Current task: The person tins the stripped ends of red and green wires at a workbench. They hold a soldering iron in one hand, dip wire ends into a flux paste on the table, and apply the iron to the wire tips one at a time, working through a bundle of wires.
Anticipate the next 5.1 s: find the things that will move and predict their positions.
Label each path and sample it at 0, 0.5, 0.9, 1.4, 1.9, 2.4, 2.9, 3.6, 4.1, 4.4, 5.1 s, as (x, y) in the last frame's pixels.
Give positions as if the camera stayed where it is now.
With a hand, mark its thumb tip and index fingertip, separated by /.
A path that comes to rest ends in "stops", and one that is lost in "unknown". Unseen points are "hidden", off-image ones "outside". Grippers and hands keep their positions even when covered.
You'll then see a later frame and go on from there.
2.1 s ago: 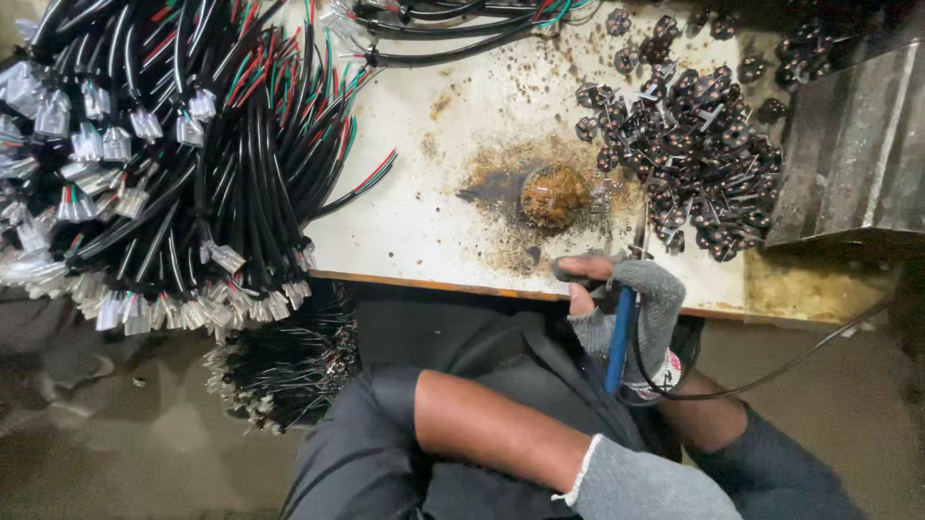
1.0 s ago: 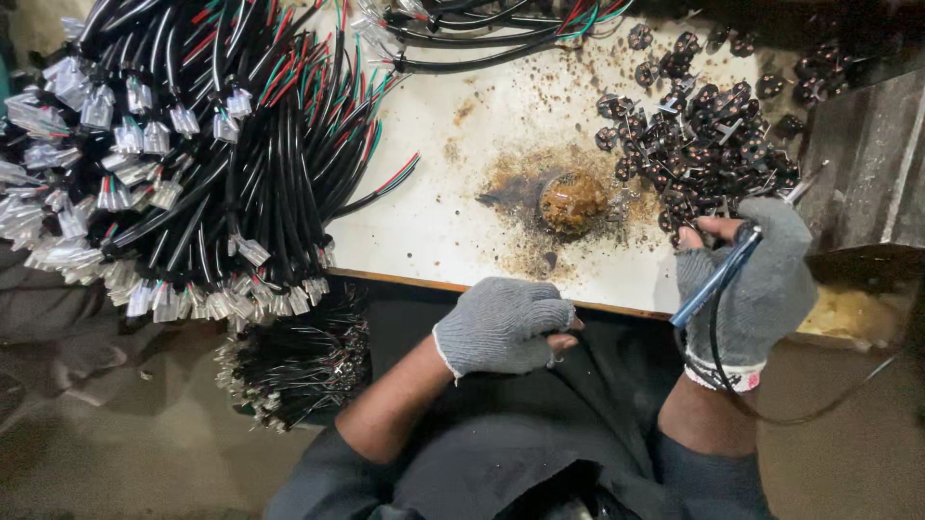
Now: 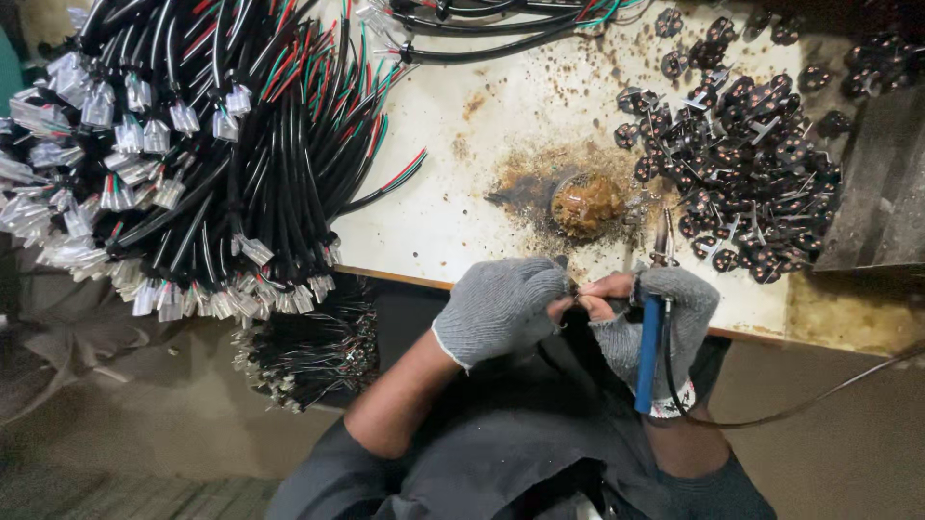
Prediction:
blue-handled soldering iron: (653, 308) (648, 329) (676, 313) (640, 292) (653, 323) (641, 343) (662, 341) (675, 356) (663, 319) (666, 319) (665, 304)
small black contact disc: (572, 292) (553, 269) (584, 294) (578, 277) stops
black cable with red and green wires and white plug: hidden hidden hidden hidden (341, 296) (495, 350) (528, 333) (536, 335) (543, 311) (547, 313) (512, 216)
left hand: (565, 310)/(553, 295) (540, 285)/(548, 249) (572, 303)/(582, 277) (308, 187)/(290, 182) (347, 281)/(339, 286) (479, 398)/(488, 352) (553, 342)/(551, 330) (562, 345)/(562, 346) (563, 318)/(549, 310) (570, 320)/(560, 310) (550, 213)/(528, 201)
right hand: (589, 297)/(647, 282) (590, 319)/(617, 294) (604, 281)/(651, 271) (577, 278)/(618, 270) (580, 301)/(601, 288) (577, 322)/(609, 314) (580, 329)/(589, 322) (590, 346)/(600, 345) (584, 315)/(656, 290) (596, 322)/(664, 298) (604, 278)/(615, 278)

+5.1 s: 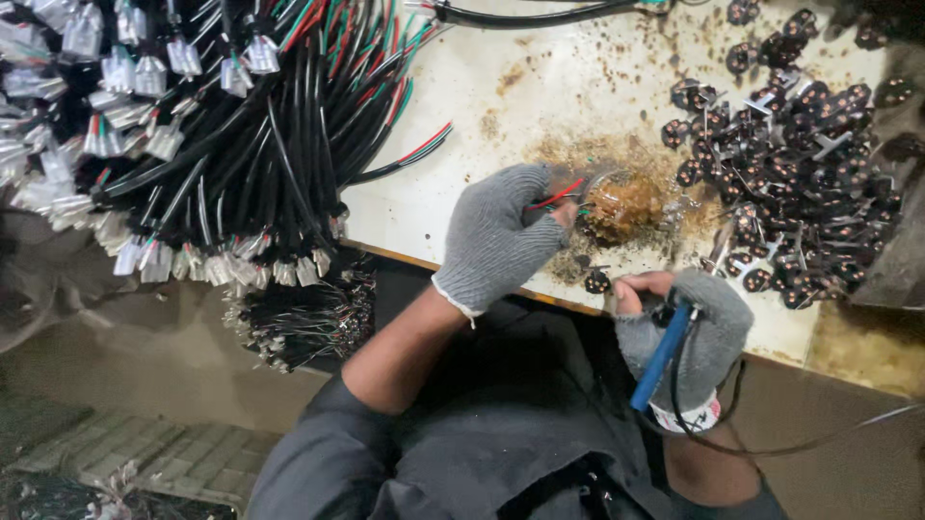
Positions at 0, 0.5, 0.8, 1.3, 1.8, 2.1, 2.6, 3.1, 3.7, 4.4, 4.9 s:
blue-handled soldering iron: (681, 318) (662, 320) (644, 316) (658, 329) (656, 366) (646, 375) (635, 385) (646, 378) (637, 385) (663, 378) (700, 337)
black cable with red and green wires and white plug: (532, 207) (529, 211) (529, 214) (530, 287) (555, 294) (561, 297) stops
left hand: (573, 208)/(551, 193) (572, 213)/(542, 207) (574, 215)/(542, 209) (564, 299)/(559, 286) (567, 311)/(562, 288) (572, 306)/(561, 290) (574, 307)/(564, 292) (573, 310)/(561, 292) (578, 308)/(562, 290) (580, 297)/(564, 288) (581, 300)/(566, 289)
right hand: (619, 283)/(631, 284) (598, 291)/(625, 275) (582, 291)/(614, 278) (595, 314)/(634, 288) (630, 348)/(646, 325) (617, 360)/(629, 346) (610, 365)/(614, 345) (617, 362)/(624, 341) (608, 363)/(613, 344) (633, 357)/(651, 345) (708, 348)/(673, 314)

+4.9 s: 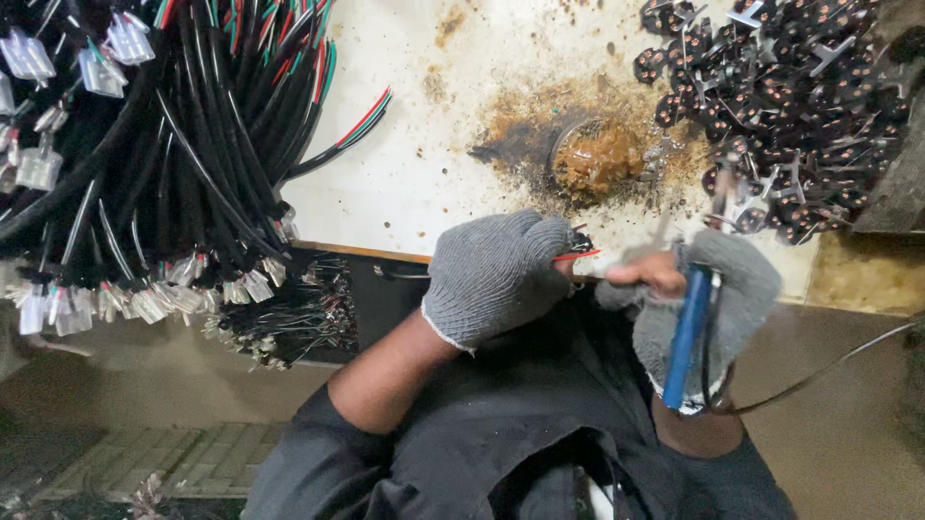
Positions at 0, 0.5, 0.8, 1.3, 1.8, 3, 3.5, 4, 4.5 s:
blue-handled soldering iron: (698, 289) (672, 270) (673, 267) (664, 290) (669, 292) (709, 295) (697, 275) (699, 292) (684, 300)
small black contact disc: (581, 243) (579, 235) (582, 238) (582, 244) (581, 232) (514, 159) (520, 98) (516, 144) (592, 280)
black cable with red and green wires and white plug: (554, 260) (555, 256) (556, 254) (561, 271) (550, 284) (496, 233) (505, 173) (506, 230) (539, 312)
left hand: (568, 263)/(551, 254) (565, 282)/(552, 243) (560, 269)/(555, 249) (548, 297)/(548, 275) (563, 299)/(557, 279) (541, 237)/(520, 235) (549, 178)/(530, 174) (545, 231)/(524, 227) (563, 350)/(550, 335)
right hand: (708, 302)/(667, 267) (598, 259)/(642, 236) (589, 279)/(638, 247) (589, 278)/(663, 266) (588, 299)/(666, 264) (613, 254)/(704, 252) (614, 246)/(698, 249) (608, 260)/(686, 252) (593, 300)/(609, 262)

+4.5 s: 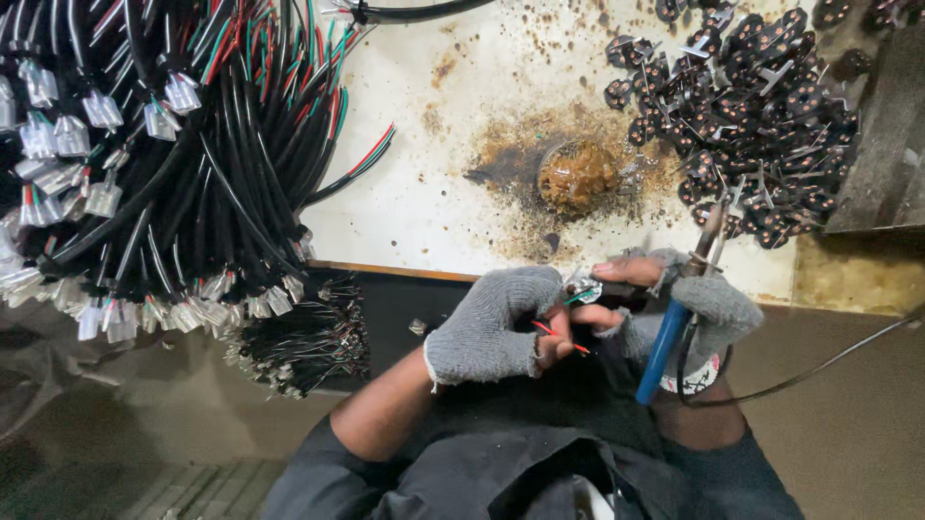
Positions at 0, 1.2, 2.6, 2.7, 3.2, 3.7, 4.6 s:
blue-handled soldering iron: (679, 308) (618, 301) (631, 352) (621, 354) (621, 354) (642, 352) (628, 355)
small black contact disc: (584, 287) (559, 266) (564, 260) stops
black cable with red and green wires and white plug: (538, 322) (532, 280) (540, 277) stops
left hand: (562, 357)/(550, 344) (544, 295)/(536, 278) (555, 282)/(546, 267) (555, 282)/(547, 265) (557, 282)/(551, 263) stops
right hand: (592, 312)/(605, 274) (574, 280)/(569, 251) (597, 333)/(600, 313) (589, 337)/(595, 320) (592, 336)/(594, 318) (602, 337)/(611, 316) (593, 341)/(597, 319)

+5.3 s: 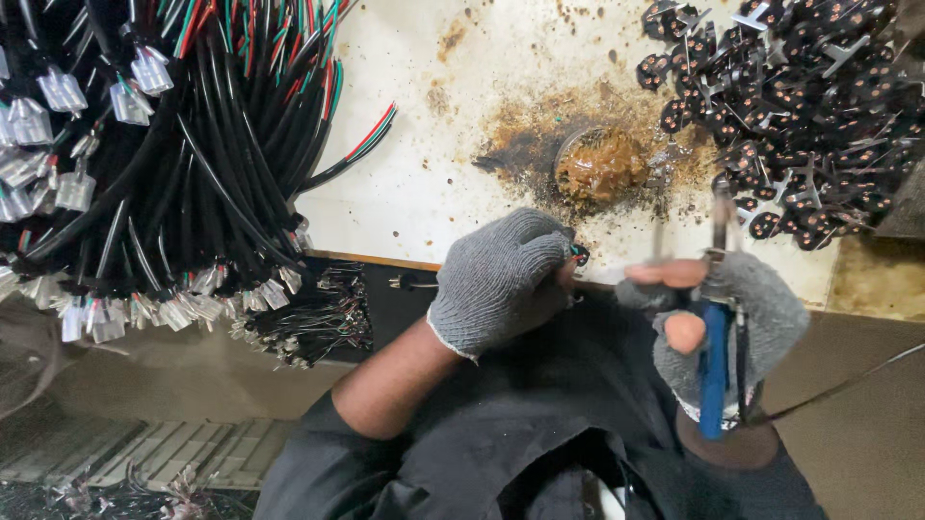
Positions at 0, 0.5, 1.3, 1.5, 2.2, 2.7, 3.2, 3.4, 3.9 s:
blue-handled soldering iron: (715, 311) (659, 293) (654, 290) (651, 290) (690, 259) (694, 261) (796, 278) (814, 264) (800, 250)
small black contact disc: (578, 254) (581, 254) (577, 253) (581, 258) (679, 83) hidden hidden hidden hidden
black cable with red and green wires and white plug: (555, 270) (562, 268) (551, 264) (504, 282) (503, 158) hidden hidden hidden hidden
left hand: (568, 273)/(560, 260) (573, 278)/(561, 265) (560, 287)/(557, 264) (502, 311)/(503, 276) (506, 147)/(481, 146) (662, 496)/(714, 498) (597, 470)/(618, 452) (563, 345)/(571, 319) (574, 300)/(564, 283)
right hand: (648, 290)/(659, 266) (596, 270)/(608, 259) (593, 267)/(603, 263) (595, 270)/(617, 258) (626, 237)/(690, 220) (621, 248)/(664, 232) (712, 241)/(810, 240) (727, 225)/(828, 219) (729, 221)/(808, 220)

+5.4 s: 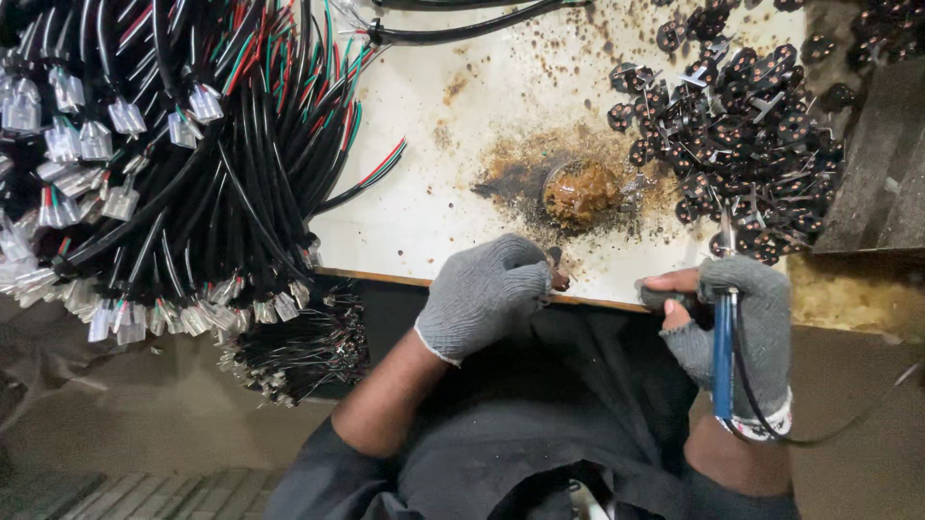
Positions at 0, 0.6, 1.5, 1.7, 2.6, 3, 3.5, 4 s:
blue-handled soldering iron: (724, 311) (659, 284) (630, 280) (650, 315) (660, 296) (663, 299) (667, 306) (669, 310)
black cable with red and green wires and white plug: hidden hidden (250, 229) (435, 301) (543, 299) (557, 311) (555, 293) (535, 298)
left hand: (538, 294)/(548, 284) (553, 320)/(570, 297) (270, 229)/(257, 216) (435, 312)/(434, 292) (562, 315)/(558, 296) (543, 334)/(552, 324) (555, 313)/(557, 291) (562, 309)/(551, 296)
right hand: (662, 295)/(693, 263) (597, 270)/(631, 262) (571, 266)/(596, 258) (562, 310)/(589, 270) (572, 302)/(648, 273) (576, 301)/(654, 274) (585, 297)/(665, 282) (581, 302)/(626, 285)

